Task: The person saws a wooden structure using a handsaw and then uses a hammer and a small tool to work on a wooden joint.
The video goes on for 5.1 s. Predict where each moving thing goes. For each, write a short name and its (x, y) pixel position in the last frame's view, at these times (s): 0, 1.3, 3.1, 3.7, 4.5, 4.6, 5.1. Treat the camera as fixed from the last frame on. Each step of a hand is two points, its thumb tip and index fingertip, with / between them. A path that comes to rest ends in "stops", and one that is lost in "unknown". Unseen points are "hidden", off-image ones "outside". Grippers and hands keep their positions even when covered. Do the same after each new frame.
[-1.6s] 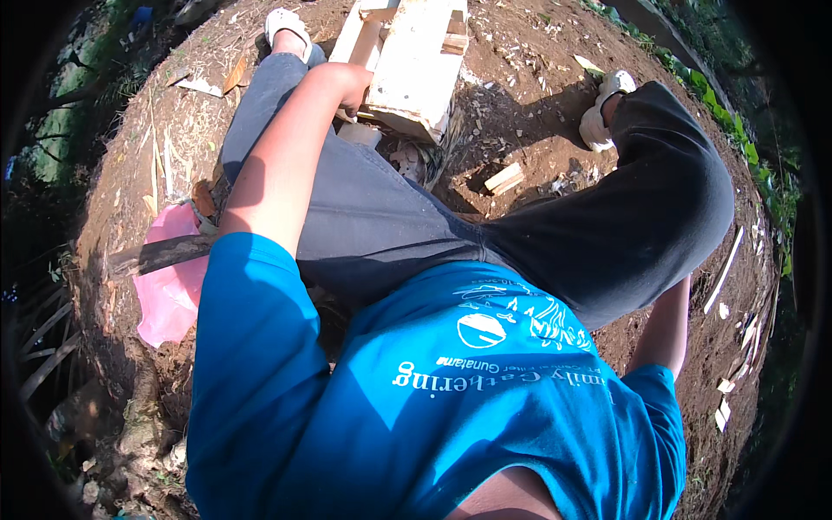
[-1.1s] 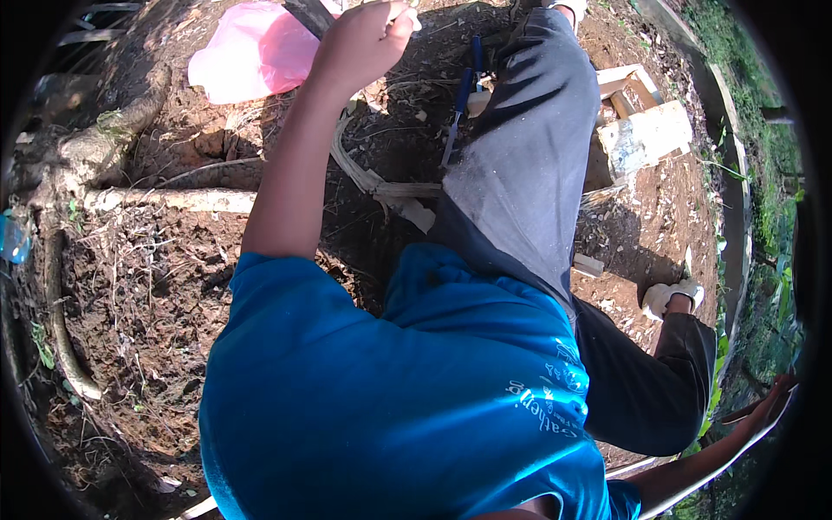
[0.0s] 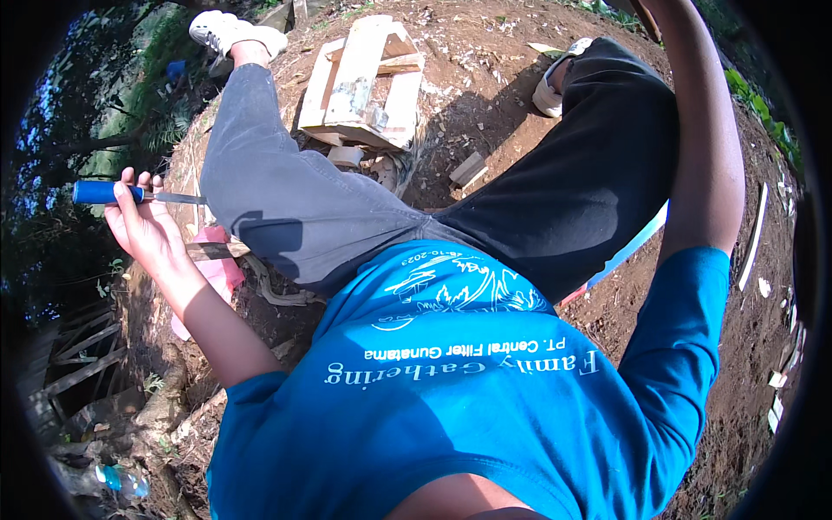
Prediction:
hammer with wooden handle: (646, 18) hidden outside (461, 10) (406, 18) outside outside
blue-handled chisel: (130, 194) (341, 60) (365, 58) (395, 57) (383, 60) stops
left hand: (117, 183)/(117, 179) (358, 59)/(370, 43) (383, 63)/(380, 69) (411, 60)/(400, 57) (403, 61)/(400, 52) (402, 61)/(399, 58) (401, 62)/(395, 62)

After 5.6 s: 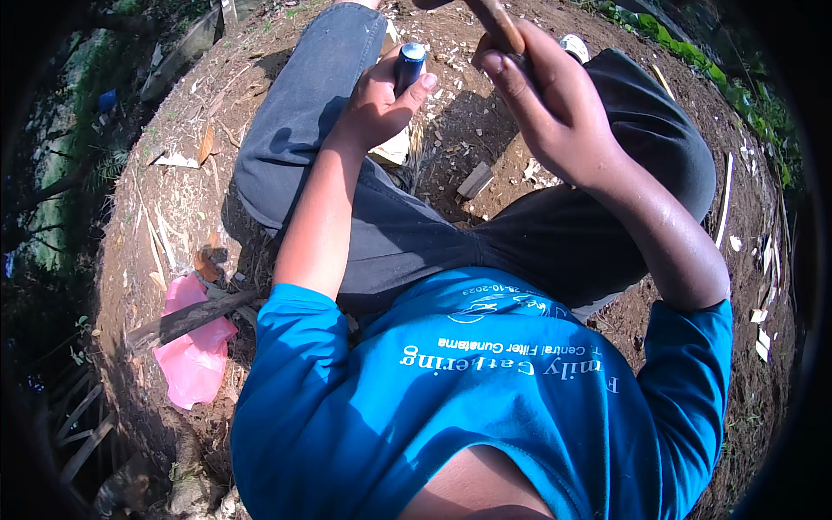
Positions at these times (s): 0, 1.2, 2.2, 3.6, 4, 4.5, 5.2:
hammer with wooden handle: (503, 30) (497, 9) (452, 43) (559, 30) (579, 34) (525, 13) (471, 36)
blue-handled chisel: (407, 71) (404, 71) (395, 71) (400, 66) (422, 66) (403, 68) (381, 65)
left hand: (433, 78)/(418, 80) (429, 80)/(412, 86) (419, 77)/(410, 81) (424, 76)/(411, 73) (443, 78)/(430, 69) (425, 75)/(412, 75) (405, 70)/(398, 69)
right hand: (486, 68)/(482, 54) (471, 56)/(475, 58) (455, 68)/(458, 66) (514, 15)/(509, 23) (523, 53)/(511, 42) (501, 36)/(485, 32) (462, 53)/(466, 50)

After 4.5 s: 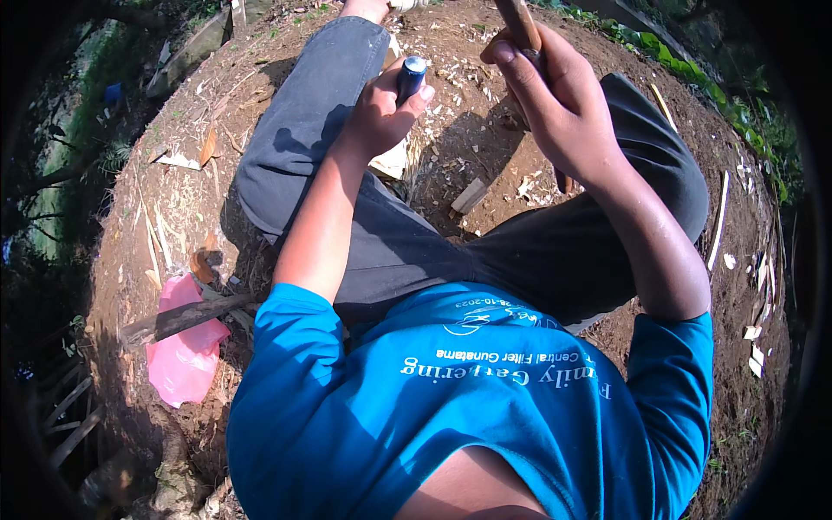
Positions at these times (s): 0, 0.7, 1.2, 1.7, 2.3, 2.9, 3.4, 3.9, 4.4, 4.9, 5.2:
hammer with wooden handle: (525, 35) (474, 55) (527, 26) (503, 67) (469, 81) (459, 81) (450, 92) (496, 54) (544, 74) (539, 62) (540, 63)
blue-handled chisel: (408, 83) (388, 79) (392, 79) (421, 88) (405, 93) (391, 87) (385, 87) (397, 97) (422, 96) (390, 93) (409, 96)
left hand: (428, 91)/(416, 90) (410, 85)/(403, 84) (412, 89)/(406, 87) (440, 101)/(429, 88) (427, 100)/(414, 97) (412, 97)/(403, 97) (408, 96)/(404, 92) (423, 103)/(409, 105) (440, 106)/(426, 96) (410, 103)/(403, 94) (427, 107)/(416, 98)
right hand: (501, 57)/(486, 52) (464, 72)/(468, 69) (486, 21)/(485, 34) (493, 82)/(492, 74) (478, 87)/(477, 79) (459, 96)/(465, 92) (453, 106)/(461, 102) (466, 69)/(477, 74) (492, 90)/(491, 78) (474, 88)/(469, 74) (474, 86)/(460, 72)

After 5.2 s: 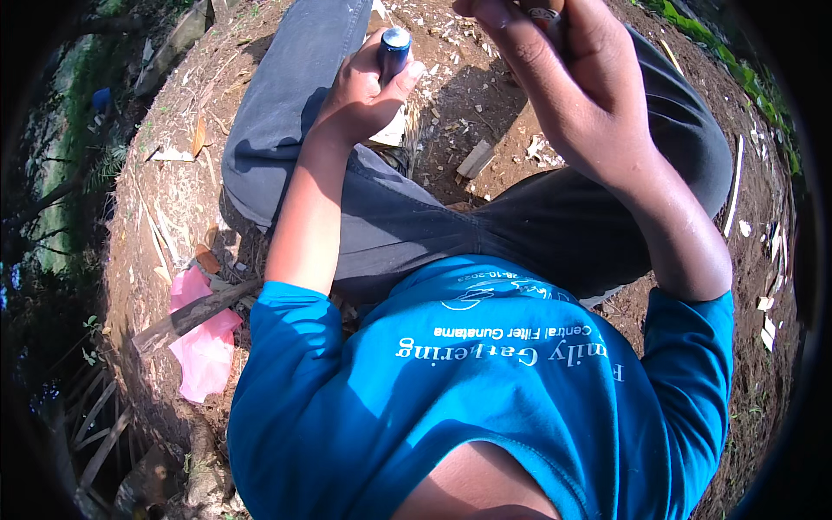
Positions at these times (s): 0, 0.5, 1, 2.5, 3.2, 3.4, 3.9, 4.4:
hammer with wooden handle: (542, 10) (515, 6) (470, 7) (480, 11) (459, 23) outside (556, 11) (487, 33)
blue-handled chisel: (393, 60) (382, 62) (370, 62) (399, 47) (384, 42) (364, 45) (407, 54) (394, 50)
left hand: (414, 69)/(401, 61) (404, 72)/(394, 67) (395, 69)/(384, 66) (421, 58)/(408, 51) (406, 56)/(394, 50) (390, 55)/(384, 55) (426, 69)/(420, 51) (419, 64)/(408, 48)
right hand: (462, 43)/(444, 28) (451, 45)/(440, 17) (462, 48)/(461, 37) (460, 25)/(479, 47) (447, 32)/(469, 49) (474, 9)/(479, 32) outside/(508, 23) (479, 54)/(480, 56)

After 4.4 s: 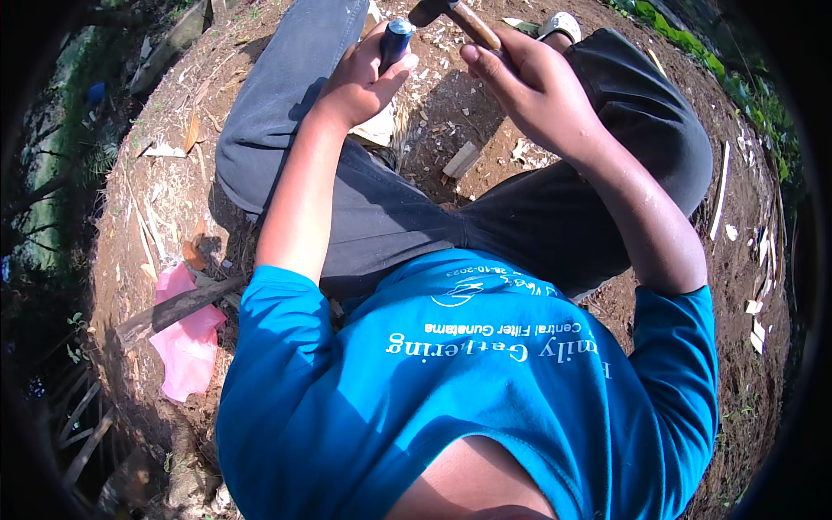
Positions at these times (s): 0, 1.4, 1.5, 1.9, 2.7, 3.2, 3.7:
hammer with wooden handle: (480, 31) (492, 43) (557, 57) (461, 38) (551, 68) (463, 33) (438, 39)
blue-handled chisel: (393, 48) (411, 47) (404, 50) (370, 47) (391, 42) (394, 44) (375, 50)
left hand: (416, 62)/(406, 47) (414, 62)/(405, 29) (410, 63)/(401, 28) (389, 62)/(388, 52) (405, 57)/(400, 47) (404, 59)/(404, 47) (394, 54)/(390, 45)
right hand: (471, 48)/(472, 52) (479, 42)/(489, 58) (483, 28)/(488, 47) (442, 42)/(458, 57) outside/(482, 12) (467, 54)/(472, 56) (438, 44)/(450, 53)

